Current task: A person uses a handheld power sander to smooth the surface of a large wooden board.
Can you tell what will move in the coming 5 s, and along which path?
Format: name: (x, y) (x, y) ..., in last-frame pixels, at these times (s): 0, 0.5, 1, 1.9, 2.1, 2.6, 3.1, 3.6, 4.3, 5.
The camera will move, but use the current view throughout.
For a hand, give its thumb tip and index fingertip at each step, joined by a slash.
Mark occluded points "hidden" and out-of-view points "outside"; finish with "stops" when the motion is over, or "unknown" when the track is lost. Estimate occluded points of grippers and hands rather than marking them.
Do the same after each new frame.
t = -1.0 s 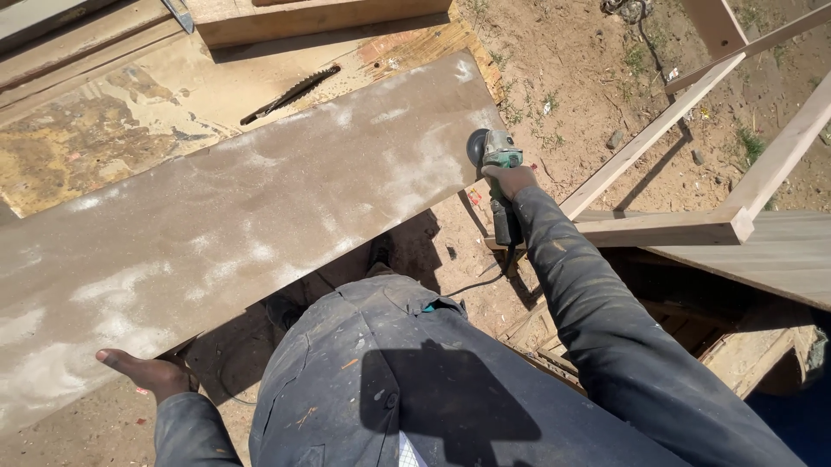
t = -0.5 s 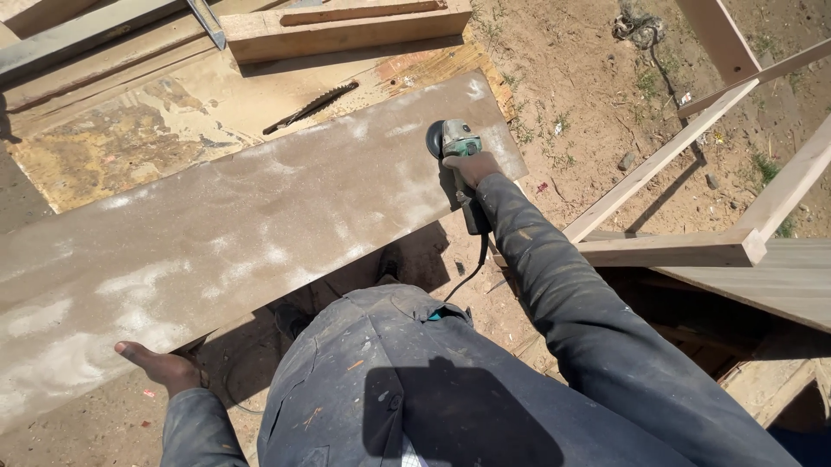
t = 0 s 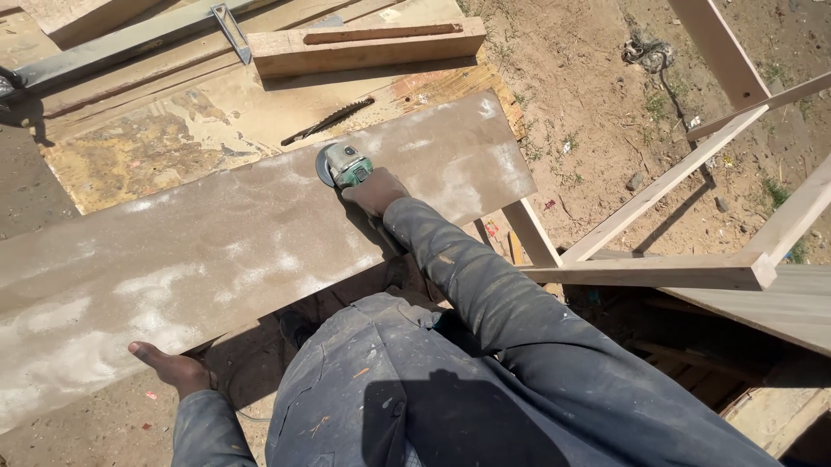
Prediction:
green and silver handheld power sander: (349, 171) (468, 138) (252, 204) (208, 195) (288, 178) (195, 281) (301, 226) (258, 268) (292, 264) (257, 306)
left hand: (131, 347)/(138, 345) (127, 346)/(141, 344) (132, 345)/(150, 342) (119, 368)/(122, 359) (121, 368)/(126, 360) (70, 386)/(71, 385) (71, 387)/(78, 381) (64, 389)/(70, 383) (70, 388)/(77, 387) (63, 390)/(65, 384)
right hand: (345, 195)/(366, 194) (452, 150)/(470, 158) (250, 231)/(276, 225) (205, 224)/(234, 224) (272, 200)/(307, 200) (195, 316)/(222, 301) (288, 253)/(326, 242) (247, 301)/(281, 280) (273, 301)/(313, 277) (256, 339)/(274, 328)

